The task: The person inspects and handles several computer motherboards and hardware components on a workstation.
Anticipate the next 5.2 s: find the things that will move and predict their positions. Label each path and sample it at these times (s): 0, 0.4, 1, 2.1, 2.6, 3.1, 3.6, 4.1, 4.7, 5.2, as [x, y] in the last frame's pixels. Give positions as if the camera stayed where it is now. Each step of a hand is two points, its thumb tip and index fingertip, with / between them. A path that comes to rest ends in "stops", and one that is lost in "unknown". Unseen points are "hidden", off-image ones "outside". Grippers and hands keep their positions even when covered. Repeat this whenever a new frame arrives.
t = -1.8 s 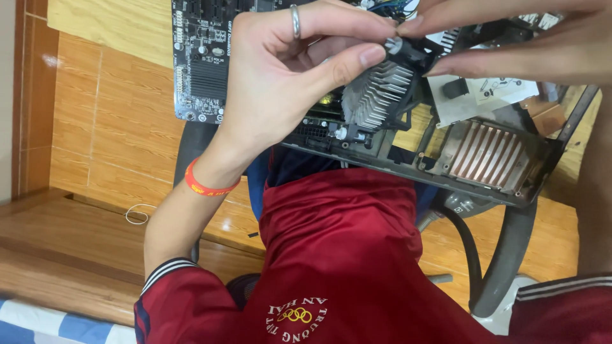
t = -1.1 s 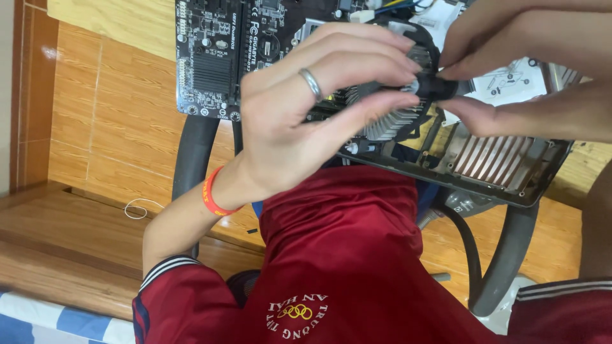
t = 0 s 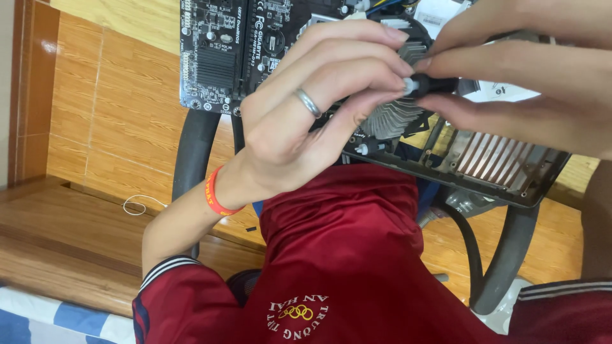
black Gigabyte motherboard: [282, 36] [282, 36] [282, 36] [290, 41] [307, 58] [330, 92] [340, 95] [309, 56] [319, 54] [350, 93]
CPU cooler with black fan and finned heatsink: [394, 81] [392, 75] [387, 68] [424, 58] [435, 100] [423, 98] [419, 94] [414, 63] [446, 67] [425, 86]
left hand: [396, 98]/[393, 74] [395, 83]/[388, 59] [384, 56]/[374, 48] [229, 14]/outside [244, 52]/outside [334, 150]/[245, 54] [342, 179]/[255, 98] [283, 63]/outside [256, 68]/outside [279, 108]/[266, 50]
right hand: [439, 116]/[425, 72] [415, 103]/[414, 58] [411, 67]/[411, 38] [476, 56]/[473, 30] [447, 97]/[438, 45] [420, 81]/[465, 42] [443, 82]/[445, 66] [432, 47]/[447, 41] [430, 35]/[442, 45] [344, 59]/[344, 18]

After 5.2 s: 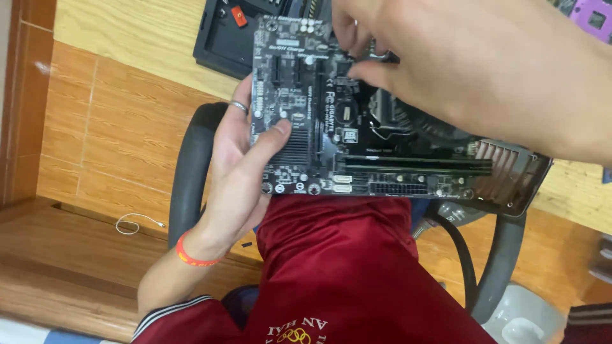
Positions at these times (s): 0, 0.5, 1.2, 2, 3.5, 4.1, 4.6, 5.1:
black Gigabyte motherboard: [359, 110] [373, 110] [407, 128] [390, 124] [377, 115] stops
CPU cooler with black fan and finned heatsink: [435, 105] [461, 104] [489, 151] [475, 153] [453, 141] [469, 147] [459, 141] [445, 125]
left hand: [289, 125]/[274, 67] [291, 130]/[281, 65] [331, 162]/[313, 84] [333, 167]/[310, 95] [325, 159]/[299, 87] [325, 156]/[300, 87] [326, 156]/[302, 76] [312, 144]/[291, 78]
right hand: [355, 78]/[356, 40] [532, 160]/[527, 92] [477, 188]/[467, 98] [456, 134]/[470, 97] [431, 109]/[442, 76] [461, 105]/[445, 93] [449, 103]/[438, 94] [467, 189]/[464, 63]

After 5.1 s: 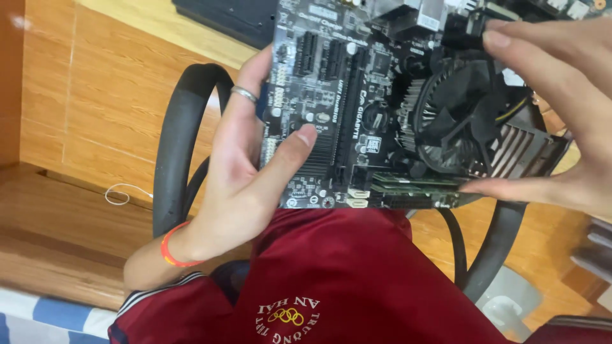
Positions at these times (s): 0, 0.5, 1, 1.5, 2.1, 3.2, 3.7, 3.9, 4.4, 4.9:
black Gigabyte motherboard: [387, 100] [389, 101] [385, 101] [384, 99] [384, 100] [387, 101] [388, 76] [390, 86] [411, 102] [387, 108]
CPU cooler with black fan and finned heatsink: [459, 117] [471, 125] [464, 119] [462, 120] [460, 121] hidden hidden hidden [474, 153] [444, 155]
left hand: [309, 136]/[285, 57] [312, 142]/[286, 47] [311, 141]/[284, 43] [312, 139]/[285, 40] [314, 140]/[289, 44] [317, 142]/[298, 39] [312, 90]/outside [318, 106]/[303, 2] [314, 126]/[313, 19] [300, 124]/[309, 19]
right hand: [477, 188]/[489, 45] [476, 181]/[466, 52] [469, 174]/[451, 55] [469, 175]/[450, 54] [522, 149]/[454, 57] unknown

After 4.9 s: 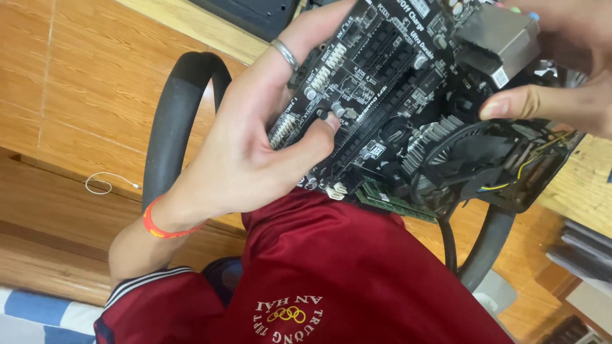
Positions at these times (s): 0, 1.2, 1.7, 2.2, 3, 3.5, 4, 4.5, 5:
black Gigabyte motherboard: [413, 110] [417, 93] [418, 67] [411, 97] [579, 56] outside [575, 71] [585, 50] [568, 56]
CPU cooler with black fan and finned heatsink: [461, 161] [451, 163] [466, 134] [500, 106] hidden hidden hidden hidden hidden
left hand: [327, 124]/[350, 10] [329, 100]/outside [305, 134]/outside [320, 258]/[334, 37] [495, 5]/outside [545, 39]/outside [519, 72]/[510, 2] [497, 46]/outside [482, 78]/[495, 12]
right hand: [490, 113]/[493, 17] [491, 130]/[465, 52] [505, 170]/[550, 98] [396, 250]/[557, 62] [589, 148]/outside unknown

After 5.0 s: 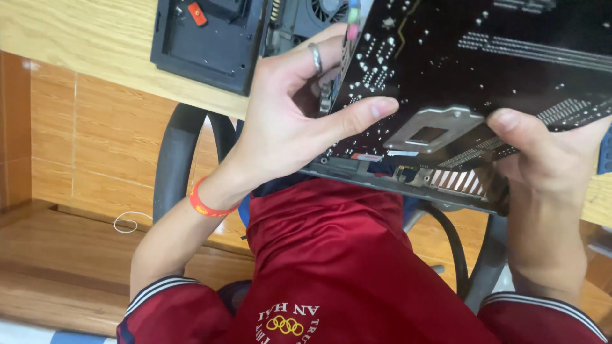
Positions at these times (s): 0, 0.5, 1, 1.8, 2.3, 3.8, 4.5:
black Gigabyte motherboard: [464, 81] [463, 94] [452, 106] [454, 111] [464, 123] [469, 129] [471, 115]
left hand: [385, 111]/[385, 62] [332, 75]/[368, 43] [357, 104]/[353, 74] [360, 102]/[360, 85] [357, 120]/[360, 98] [355, 136]/[364, 125] [336, 176]/[369, 90]
right hand: [495, 115]/[538, 39] [521, 107]/[536, 49] [514, 117]/[518, 61] [500, 125]/[510, 60] [513, 135]/[513, 78] [536, 117]/[541, 49] [607, 26]/outside

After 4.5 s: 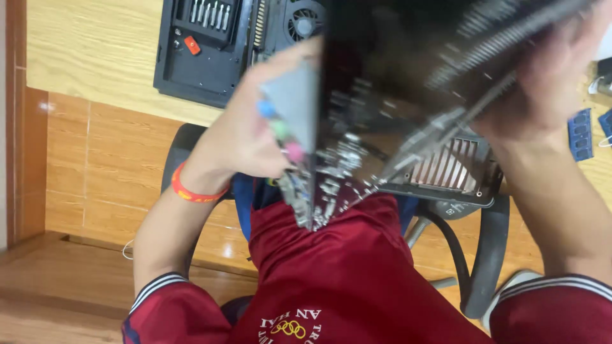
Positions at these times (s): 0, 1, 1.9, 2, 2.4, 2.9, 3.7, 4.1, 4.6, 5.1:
black Gigabyte motherboard: [416, 100] [450, 95] [418, 99] [405, 96] stops
CPU cooler with black fan and finned heatsink: hidden [378, 123] [379, 119] [379, 118] [375, 118] [376, 115] [374, 107] stops
left hand: [313, 167]/[337, 92] [405, 130]/[408, 114] [388, 151]/[391, 92] [389, 149]/[391, 91] [391, 164]/[397, 79] [386, 151]/[396, 72] [386, 149]/[399, 71] [390, 147]/[402, 73] [381, 147]/[389, 83] [381, 147]/[397, 67]

